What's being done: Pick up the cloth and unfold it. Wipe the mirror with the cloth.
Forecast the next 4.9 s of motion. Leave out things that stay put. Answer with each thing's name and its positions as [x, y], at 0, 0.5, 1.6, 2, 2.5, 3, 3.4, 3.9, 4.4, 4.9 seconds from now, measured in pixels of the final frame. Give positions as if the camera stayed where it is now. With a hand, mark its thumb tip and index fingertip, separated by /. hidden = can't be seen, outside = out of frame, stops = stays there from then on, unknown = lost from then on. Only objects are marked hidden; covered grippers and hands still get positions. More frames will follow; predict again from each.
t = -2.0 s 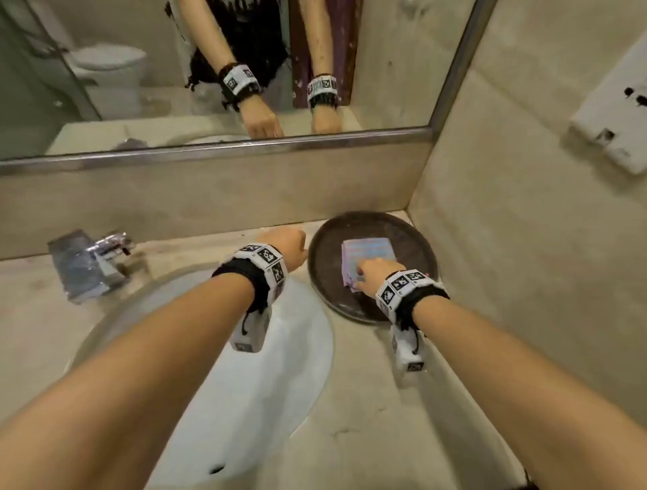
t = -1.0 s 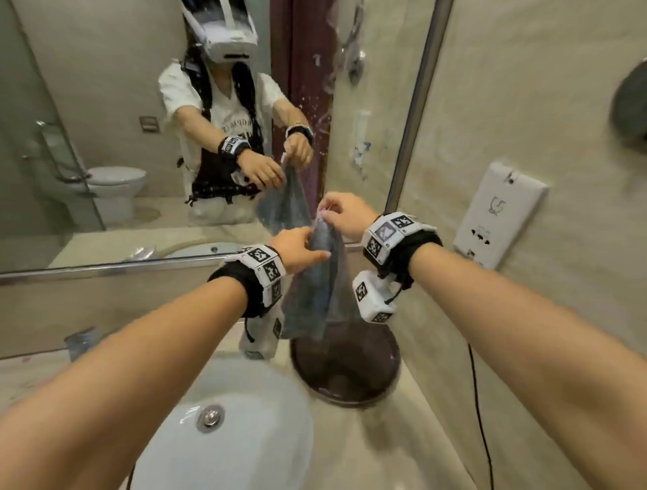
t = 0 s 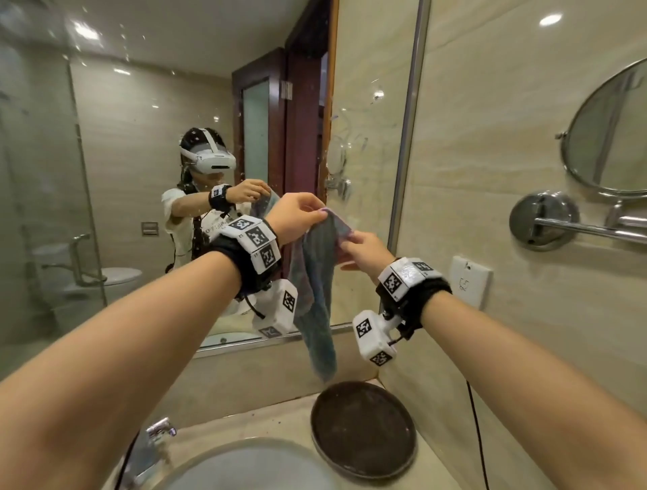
blue and pink cloth: [315, 283] [327, 271] [335, 160] [329, 132] [329, 131] [349, 120] [355, 153] [373, 154] [341, 119] [346, 136]
left hand: [323, 212]/[324, 212] [328, 209]/[349, 212] [323, 110]/[328, 111] [310, 97]/[313, 97] [291, 105]/[288, 83] [297, 114]/[289, 89] [299, 122]/[292, 101] [293, 126]/[290, 109] stops
right hand: [340, 241]/[330, 240] [361, 204]/[353, 218] [357, 103]/[358, 107] [328, 100]/[337, 79] [316, 100]/[334, 80] [336, 93]/[357, 67] [339, 133]/[356, 109] [367, 122]/[385, 109] [330, 91]/[349, 66] [329, 121]/[335, 90]

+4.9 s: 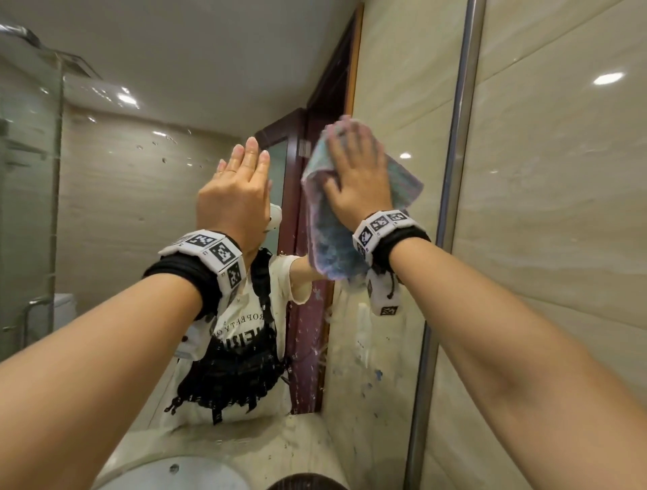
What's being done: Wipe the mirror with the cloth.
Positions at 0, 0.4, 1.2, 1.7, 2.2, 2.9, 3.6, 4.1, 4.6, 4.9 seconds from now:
blue and pink cloth: [353, 197] [332, 233] [343, 274] [379, 316] [318, 299] [318, 339] [332, 338] [390, 349] [359, 296] [330, 406]
left hand: [264, 179]/[260, 153] [265, 183]/[259, 156] [257, 229]/[259, 203] [265, 229]/[260, 204] [248, 251]/[253, 223] [243, 282]/[248, 253] [245, 282]/[248, 253] [248, 283]/[248, 253] [252, 328]/[259, 302] [251, 330]/[259, 302]
right hand: [324, 173]/[334, 129] [297, 214]/[309, 168] [308, 260]/[321, 207] [358, 281]/[395, 253] [282, 287]/[288, 242] [286, 331]/[287, 286] [303, 325]/[307, 276] [384, 307]/[417, 282] [336, 268]/[367, 232] [302, 406]/[300, 355]

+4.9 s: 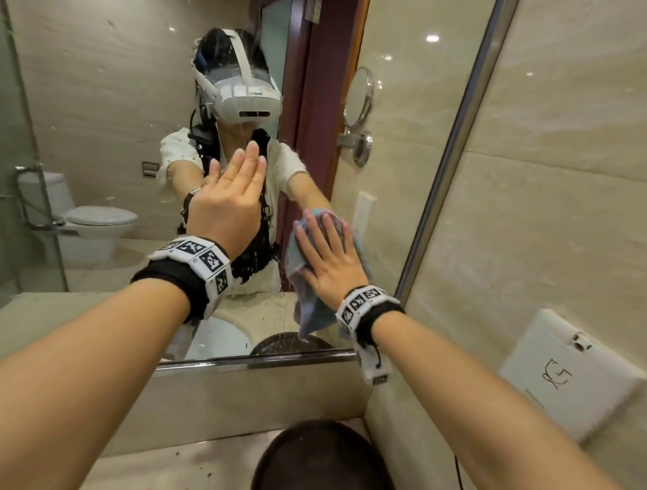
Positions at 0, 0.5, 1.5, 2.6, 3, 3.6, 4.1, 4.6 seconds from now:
blue and pink cloth: [323, 268] [356, 198] [340, 286] [336, 331] [340, 345] [302, 363] [339, 362] [257, 347]
left hand: [248, 188]/[257, 159] [249, 188]/[259, 159] [222, 245]/[239, 216] [234, 257]/[234, 222] [226, 304]/[240, 271] [227, 309]/[241, 274] [228, 312]/[240, 277] [140, 359]/[151, 311]
right hand: [297, 266]/[297, 221] [322, 176]/[354, 132] [349, 248]/[382, 237] [332, 312]/[358, 284] [341, 325]/[376, 321] [295, 372]/[282, 333] [326, 348]/[363, 338] [215, 340]/[274, 327]

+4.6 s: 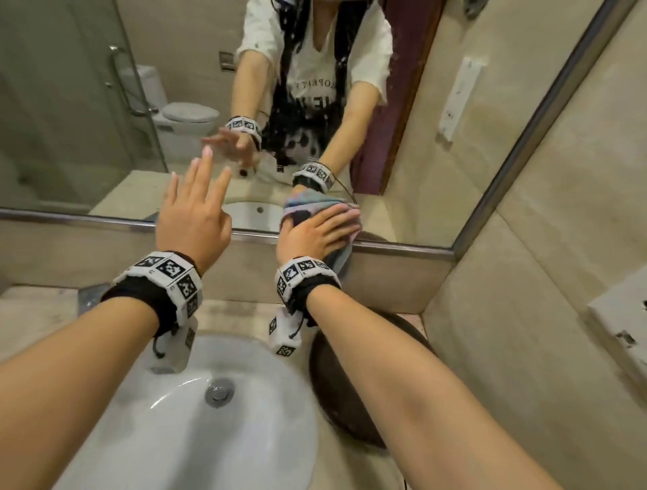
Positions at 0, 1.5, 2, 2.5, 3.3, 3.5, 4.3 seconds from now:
blue and pink cloth: [321, 227] outside outside outside outside outside outside
right hand: [282, 215]/[340, 211] outside unknown

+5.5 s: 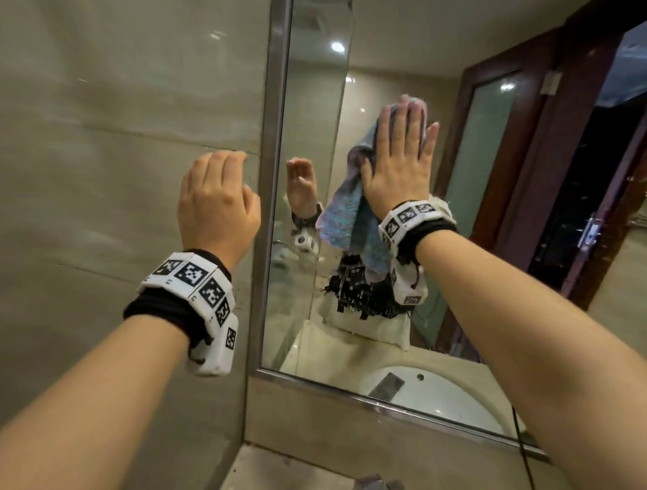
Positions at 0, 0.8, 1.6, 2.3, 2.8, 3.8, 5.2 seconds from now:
blue and pink cloth: [370, 192] [339, 249] [334, 268] [341, 310] [362, 280] [308, 383] [311, 403]
left hand: [239, 187]/[239, 159] [246, 254]/[244, 225] [247, 253]/[246, 227] [242, 257]/[243, 229] [244, 289]/[243, 263] [243, 293]/[244, 265] [243, 296]/[243, 270]
right hand: [360, 156]/[389, 110] [321, 223]/[319, 179] [313, 246]/[307, 204] [324, 287]/[322, 251] [343, 260]/[344, 220] [282, 381]/[264, 350] [302, 394]/[292, 375]

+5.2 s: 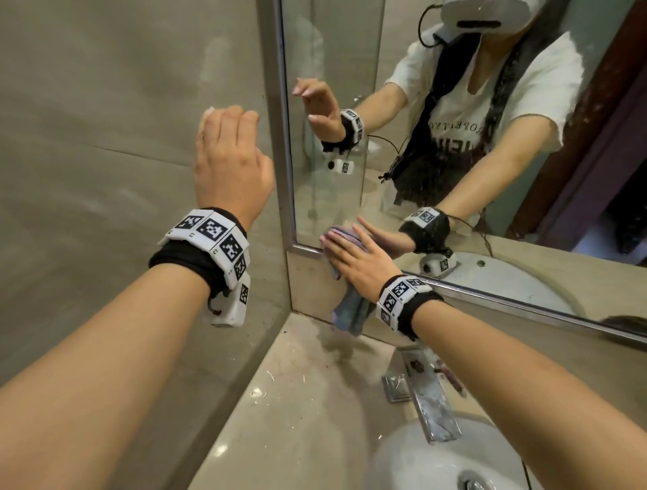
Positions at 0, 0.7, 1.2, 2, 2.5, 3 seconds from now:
blue and pink cloth: [351, 278] [475, 307] [396, 285] [457, 33] outside outside
left hand: [252, 151]/[249, 117] [304, 194]/[303, 166] [280, 199]/[283, 174] outside outside outside
right hand: [340, 269]/[330, 251] [463, 300]/[442, 271] [375, 271]/[358, 251] outside outside outside

